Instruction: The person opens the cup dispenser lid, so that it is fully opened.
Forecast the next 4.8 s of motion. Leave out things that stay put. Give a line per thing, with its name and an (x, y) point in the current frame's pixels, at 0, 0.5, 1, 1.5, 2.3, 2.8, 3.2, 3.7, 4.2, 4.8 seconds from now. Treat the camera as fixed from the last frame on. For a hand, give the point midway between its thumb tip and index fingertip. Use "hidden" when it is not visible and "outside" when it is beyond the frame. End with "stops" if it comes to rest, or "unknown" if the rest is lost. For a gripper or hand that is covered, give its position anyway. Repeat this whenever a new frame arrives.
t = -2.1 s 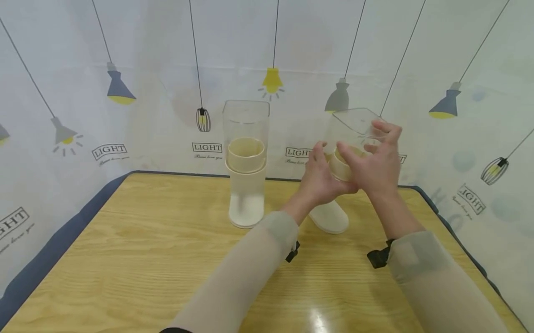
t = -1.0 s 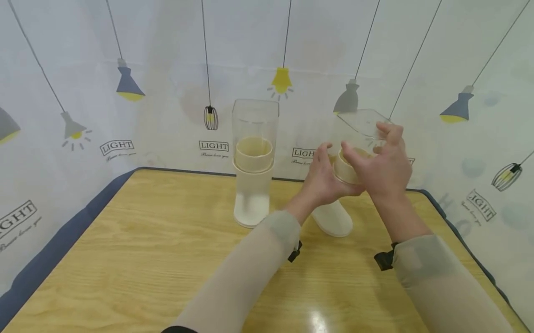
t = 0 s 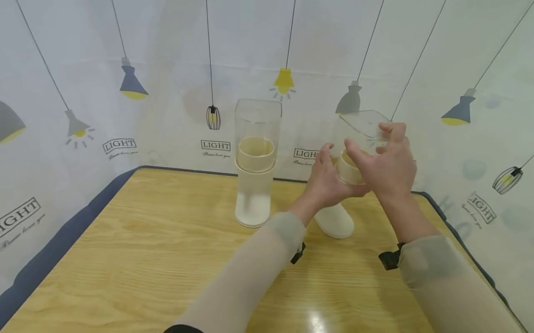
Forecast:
clear plastic dispenser lid: (361, 142) (366, 143) (364, 144) (369, 143) (374, 144) (396, 131) (436, 136) (453, 182) (422, 207) (413, 203)
right hand: (362, 134) (368, 132) (367, 133) (372, 132) (371, 129) (402, 120) (438, 126) (453, 168) (427, 192) (417, 192)

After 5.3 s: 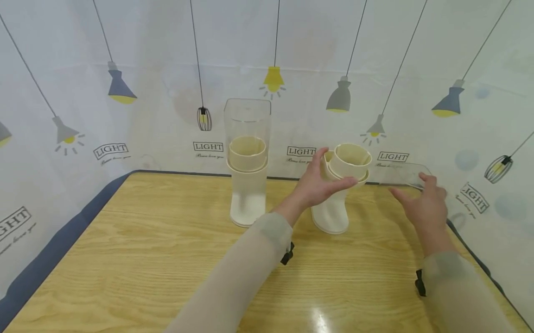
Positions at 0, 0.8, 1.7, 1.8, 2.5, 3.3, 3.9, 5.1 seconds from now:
left hand: (337, 162) (337, 162) (328, 162) (324, 166) (293, 197) (232, 173) (234, 144) (249, 155)
right hand: (402, 179) (397, 177) (409, 174) (408, 175) (363, 207) (303, 170) (253, 125) (254, 130)

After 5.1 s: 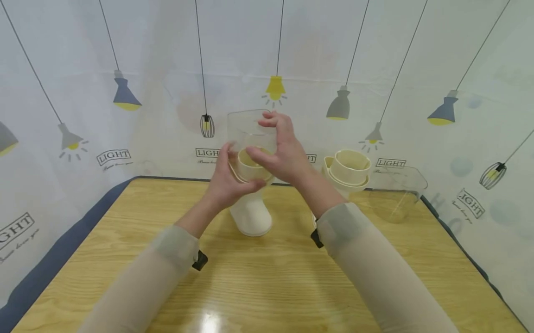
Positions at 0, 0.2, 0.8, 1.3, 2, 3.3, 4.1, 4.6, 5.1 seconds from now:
clear plastic dispenser lid: (252, 144) (252, 144) (251, 144) (249, 143) (250, 142) (256, 140) (279, 122) (326, 150) (351, 198)
right hand: (257, 138) (258, 138) (253, 135) (252, 135) (253, 134) (259, 131) (294, 117) (335, 150) (349, 196)

